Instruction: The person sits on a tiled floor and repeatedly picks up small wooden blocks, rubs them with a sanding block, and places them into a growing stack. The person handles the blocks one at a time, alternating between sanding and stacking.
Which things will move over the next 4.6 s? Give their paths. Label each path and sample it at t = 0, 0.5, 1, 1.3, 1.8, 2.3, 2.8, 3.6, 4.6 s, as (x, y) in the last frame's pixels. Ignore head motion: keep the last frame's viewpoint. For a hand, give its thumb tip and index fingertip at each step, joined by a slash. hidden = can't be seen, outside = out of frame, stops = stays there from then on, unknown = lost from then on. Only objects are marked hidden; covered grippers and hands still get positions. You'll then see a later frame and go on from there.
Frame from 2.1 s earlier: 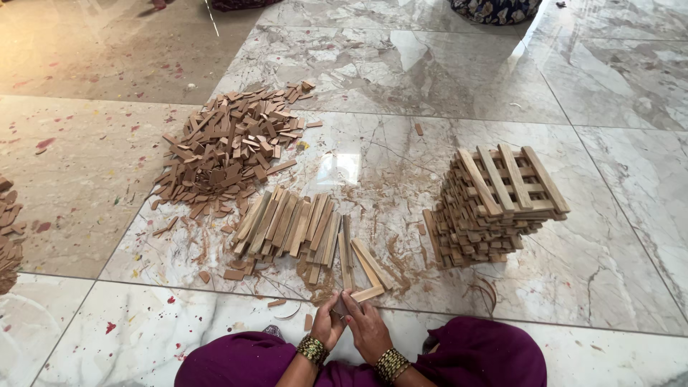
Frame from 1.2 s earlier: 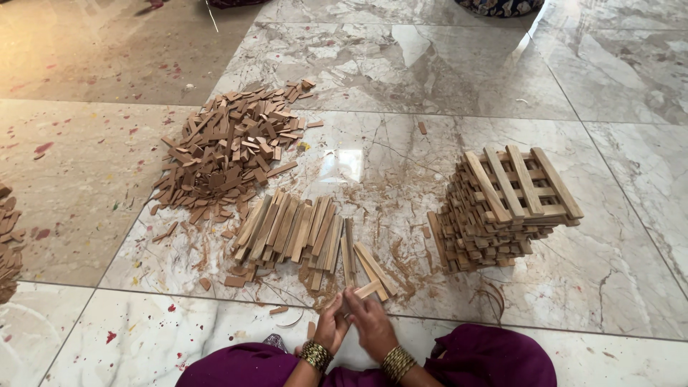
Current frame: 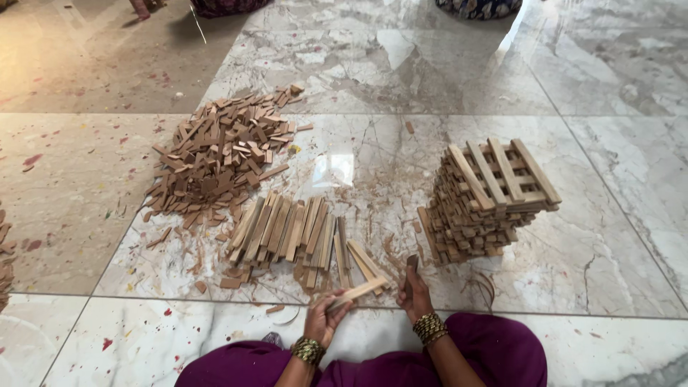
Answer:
brown sanding block: (412, 264) (402, 271) (409, 283) (386, 282) (343, 297) (360, 291) (510, 155) (493, 152) (541, 166)
pale wooden stick: (357, 291) (362, 297) (378, 303) (363, 294) (350, 277) (349, 304) (348, 297) stops
left hand: (331, 294)/(339, 293) (333, 298)/(347, 297) (373, 316)/(378, 302) (351, 294)/(362, 288) (325, 286)/(340, 276) (328, 290)/(349, 295) (318, 288)/(336, 293) stops
right hand: (409, 265)/(401, 276) (397, 276)/(389, 273) (419, 270)/(401, 275) (382, 285)/(379, 280) (349, 301)/(344, 283) (364, 304)/(360, 280) (500, 171)/(519, 150) (483, 171)/(501, 152) (529, 187)/(551, 169)

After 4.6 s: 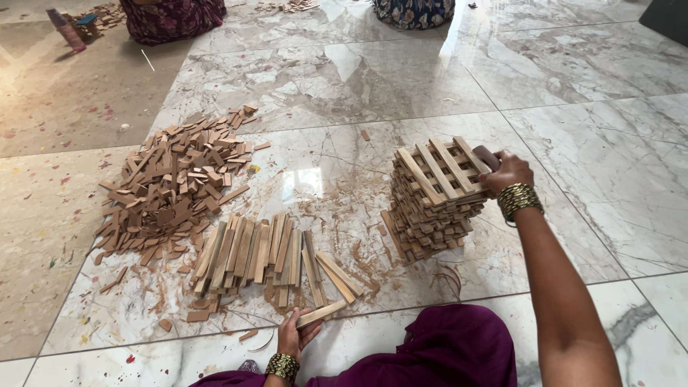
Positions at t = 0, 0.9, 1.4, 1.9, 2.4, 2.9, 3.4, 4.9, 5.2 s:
brown sanding block: (486, 158) (375, 216) (331, 313) (433, 131) (431, 143) (337, 274) (355, 282) (375, 273) (385, 277)
pale wooden stick: (321, 313) (332, 301) (316, 310) (429, 134) (427, 146) (435, 142) stops
pale wooden stick: (342, 274) (342, 274) (342, 274) (342, 274) (342, 274) (342, 274) (341, 267) (340, 302) (344, 305)
left hand: (294, 308)/(310, 310) (300, 303)/(319, 302) (289, 300)/(326, 294) (286, 306)/(307, 306) (292, 308)/(309, 308) (295, 304)/(313, 303) (300, 302)/(316, 302) (321, 309)/(336, 301) (322, 311)/(334, 308)
right hand: (478, 179)/(495, 159) (387, 220)/(371, 217) (344, 300)/(330, 293) (445, 137)/(437, 124) (442, 147)/(434, 135) (341, 292)/(349, 275) (362, 292)/(359, 275) (372, 274)/(372, 273) (373, 279)/(371, 276)

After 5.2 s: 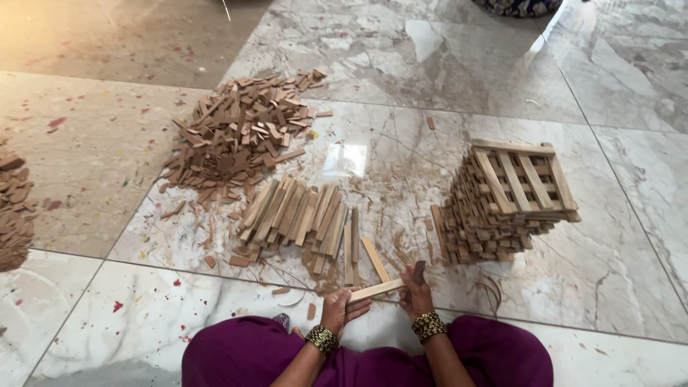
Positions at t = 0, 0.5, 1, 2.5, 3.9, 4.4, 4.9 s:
brown sanding block: (418, 272) (420, 280) (422, 286) (351, 292) (342, 296) (369, 270) (384, 278)
pale wooden stick: (376, 289) (388, 310) (383, 306) (355, 278) (359, 278) (350, 294) (366, 285)
left hand: (349, 288)/(361, 288) (387, 331)/(387, 297) (383, 321)/(392, 300) (339, 283)/(353, 276) (342, 291)/(352, 284) (340, 294)/(351, 290) (345, 297)/(352, 301)
right hand: (406, 271)/(404, 267) (405, 276)/(402, 277) (406, 279)/(405, 283) (357, 287)/(354, 274) (349, 296)/(343, 280) (366, 275)/(370, 269) (373, 280)/(365, 279)

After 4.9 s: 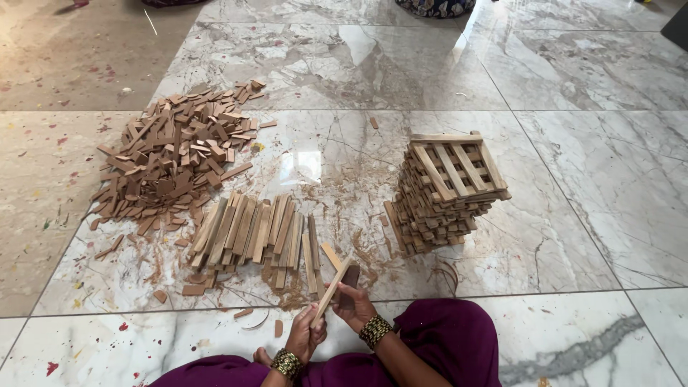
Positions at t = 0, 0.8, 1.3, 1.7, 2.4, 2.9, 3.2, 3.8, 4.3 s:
brown sanding block: (349, 279) (446, 150) (447, 142) (432, 139) (430, 142) (353, 237) (335, 288) (336, 301) (324, 315)
pale wooden stick: (331, 290) (448, 146) stops
yellowish wooden stick: (334, 260) (334, 260) (334, 260) (334, 260) (334, 260) (334, 260) (336, 262) (322, 285) (306, 298)
left hand: (314, 305)/(322, 308) (319, 303)/(327, 303) (318, 302)/(325, 301) (315, 299)/(321, 298) (314, 299)/(320, 300) (318, 297)/(324, 298) (300, 289)/(297, 287) (289, 292)/(303, 289) (287, 297)/(306, 289)
right hand: (339, 284)/(331, 284) (460, 159)/(446, 141) (455, 152)/(446, 136) (444, 150)/(432, 135) (445, 154)/(434, 139) (356, 242)/(357, 238) (344, 294)/(344, 279) (350, 294)/(340, 285) (335, 304)/(322, 294)

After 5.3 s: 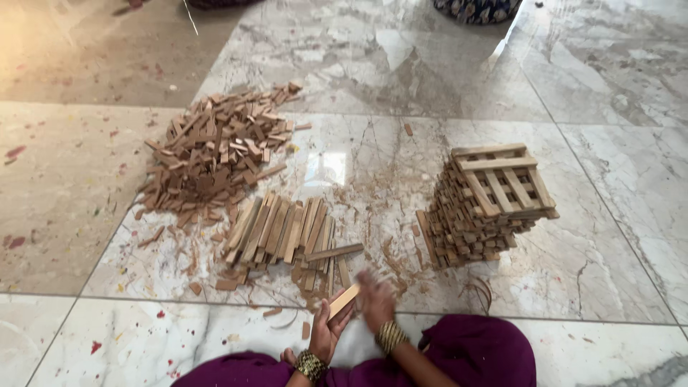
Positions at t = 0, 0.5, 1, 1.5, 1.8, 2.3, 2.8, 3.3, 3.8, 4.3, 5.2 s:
brown sanding block: (364, 282) (336, 303) (333, 287) (379, 270) (400, 278) (407, 278) (341, 299) (373, 266) (386, 276) (376, 297) (375, 299)
yellowish wooden stick: (341, 302) (347, 292) (328, 283) (346, 288) (355, 300) (368, 298) (347, 297) (349, 298) (381, 219) (506, 178) (492, 178)
left hand: (321, 300)/(342, 292) (320, 299)/(337, 291) (299, 294)/(320, 284) (308, 295)/(332, 290) (325, 302)/(338, 301) (351, 304)/(360, 304) (324, 297)/(343, 294) (320, 305)/(336, 298) (354, 232)/(362, 221) (468, 189)/(472, 173) (499, 208)/(503, 209)
right hand: (360, 295)/(359, 277) (347, 306)/(341, 284) (339, 301)/(328, 278) (376, 270)/(375, 252) (396, 274)/(391, 278) (410, 273)/(398, 276) (347, 309)/(340, 285) (374, 272)/(376, 256) (389, 274)/(381, 278) (377, 279)/(369, 279) (371, 278)/(362, 286)

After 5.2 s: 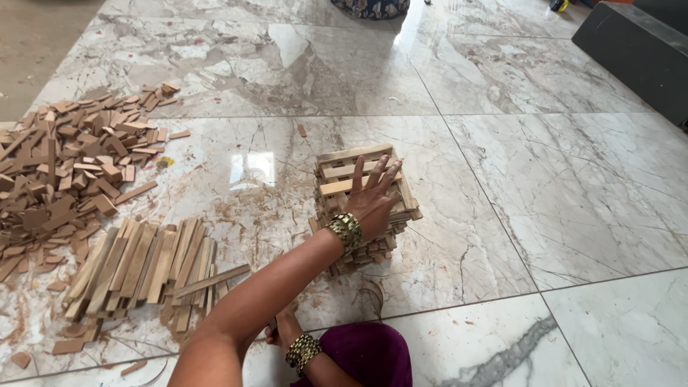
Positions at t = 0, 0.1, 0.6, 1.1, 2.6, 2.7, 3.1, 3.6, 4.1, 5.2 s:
brown sanding block: (278, 318) (278, 318) (278, 319) (288, 303) (297, 291) (298, 291) (304, 291) (304, 295) (307, 292) (284, 263)
grey-brown wooden stick: (212, 281) (212, 281) (212, 281) (212, 281) (216, 275) (210, 276) (226, 294) (248, 308) (233, 292) (249, 306)
left hand: (384, 208)/(388, 209) (386, 212)/(388, 214) (368, 204)/(381, 193) (246, 258)/(221, 236) (190, 287)/(174, 265) (194, 294)/(185, 275) (227, 304)/(214, 288) (243, 321)/(230, 308) (234, 298)/(231, 294) (247, 322)/(251, 311)
right hand: (272, 297)/(264, 307) (273, 296)/(263, 310) (281, 289)/(267, 305) (298, 291)/(279, 308) (307, 277)/(282, 297) (307, 277)/(283, 297) (311, 277)/(285, 298) (308, 275)/(292, 283) (311, 278)/(298, 287) (288, 277)/(287, 256)

